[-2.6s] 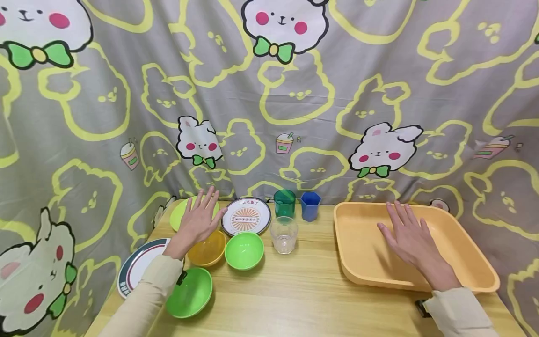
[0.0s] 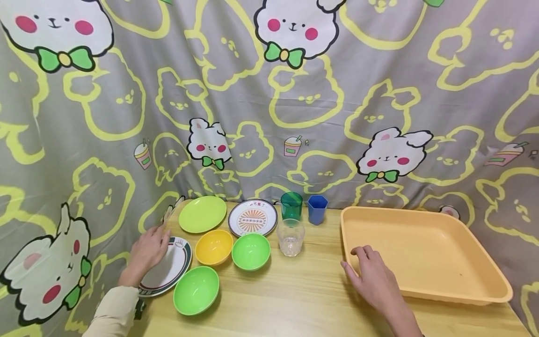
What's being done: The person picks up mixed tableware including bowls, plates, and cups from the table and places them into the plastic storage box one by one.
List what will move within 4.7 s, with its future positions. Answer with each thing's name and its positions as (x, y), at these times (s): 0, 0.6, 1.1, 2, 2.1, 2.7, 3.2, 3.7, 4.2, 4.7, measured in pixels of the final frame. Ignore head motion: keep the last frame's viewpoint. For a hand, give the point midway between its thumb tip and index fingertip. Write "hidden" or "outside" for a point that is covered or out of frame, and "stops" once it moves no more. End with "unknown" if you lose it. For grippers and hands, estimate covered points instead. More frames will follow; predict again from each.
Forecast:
white plate with dark teal rim: (162, 267) (162, 267) (162, 267) (166, 260) (166, 259) (162, 254) (162, 248) (167, 237) (172, 225) (192, 216)
left hand: (164, 228) (151, 243) (148, 250) (141, 245) (139, 244) (131, 243) (128, 239) (131, 232) (139, 226) (159, 215)

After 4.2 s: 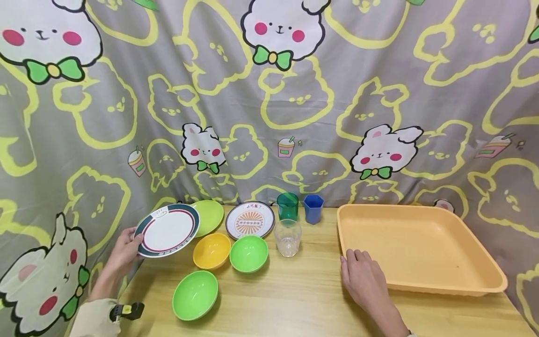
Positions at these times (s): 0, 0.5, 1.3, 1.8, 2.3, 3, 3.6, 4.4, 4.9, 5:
white plate with dark teal rim: (167, 230) (186, 221) (222, 210) (234, 210) (249, 210) (270, 211) (284, 216) (296, 222) (299, 225) (300, 225)
left hand: (136, 233) (156, 221) (192, 209) (205, 207) (221, 208) (241, 208) (255, 210) (267, 214) (270, 215) (271, 215)
right hand: (348, 265) (347, 265) (348, 267) (348, 267) (347, 266) (347, 266) (347, 265) (344, 244) (343, 225) (340, 222)

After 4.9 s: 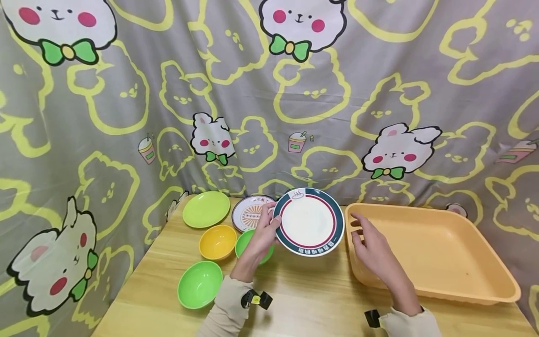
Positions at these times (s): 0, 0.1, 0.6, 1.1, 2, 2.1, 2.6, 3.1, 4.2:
white plate with dark teal rim: (308, 222) (309, 222) (314, 226) (315, 228) (321, 229) (325, 229) (351, 226) (374, 226) (414, 237)
left hand: (279, 210) (280, 210) (286, 212) (287, 214) (291, 217) (290, 217) (266, 214) (237, 205) (196, 197)
right hand: (353, 224) (351, 221) (348, 220) (346, 222) (351, 220) (355, 219) (384, 217) (407, 219) (450, 225)

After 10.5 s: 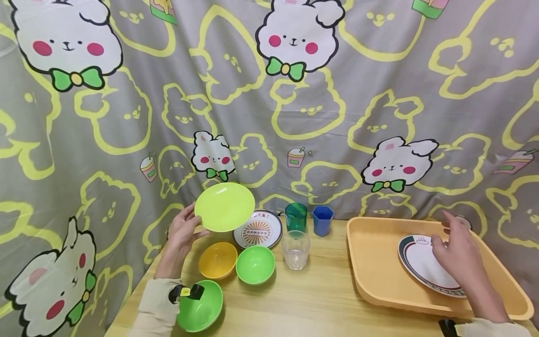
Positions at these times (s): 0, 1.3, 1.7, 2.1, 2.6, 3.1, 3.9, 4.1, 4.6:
lime green plate: (225, 207) (267, 211) (282, 212) (293, 218) (300, 222) (308, 231) (315, 235) stops
left hand: (198, 213) (241, 216) (254, 215) (265, 218) (271, 219) (279, 223) (286, 226) stops
right hand: (443, 225) (402, 217) (387, 216) (372, 218) (353, 221) (340, 226) (343, 231) stops

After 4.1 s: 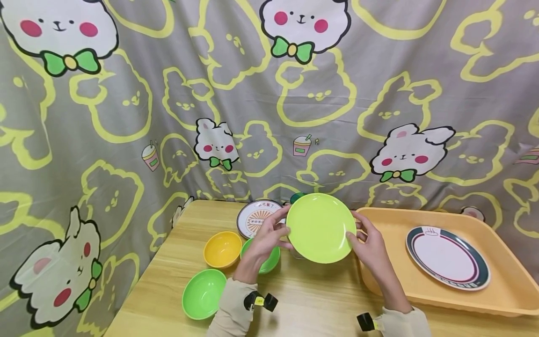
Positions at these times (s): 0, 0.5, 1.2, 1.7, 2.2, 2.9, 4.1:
lime green plate: (321, 227) (320, 229) (324, 230) (333, 231) (353, 230) (386, 235) (427, 246)
left hand: (292, 219) (292, 219) (294, 221) (294, 221) (271, 210) (254, 204) (241, 206)
right hand: (350, 223) (351, 225) (354, 227) (366, 225) (386, 221) (420, 222) (464, 232)

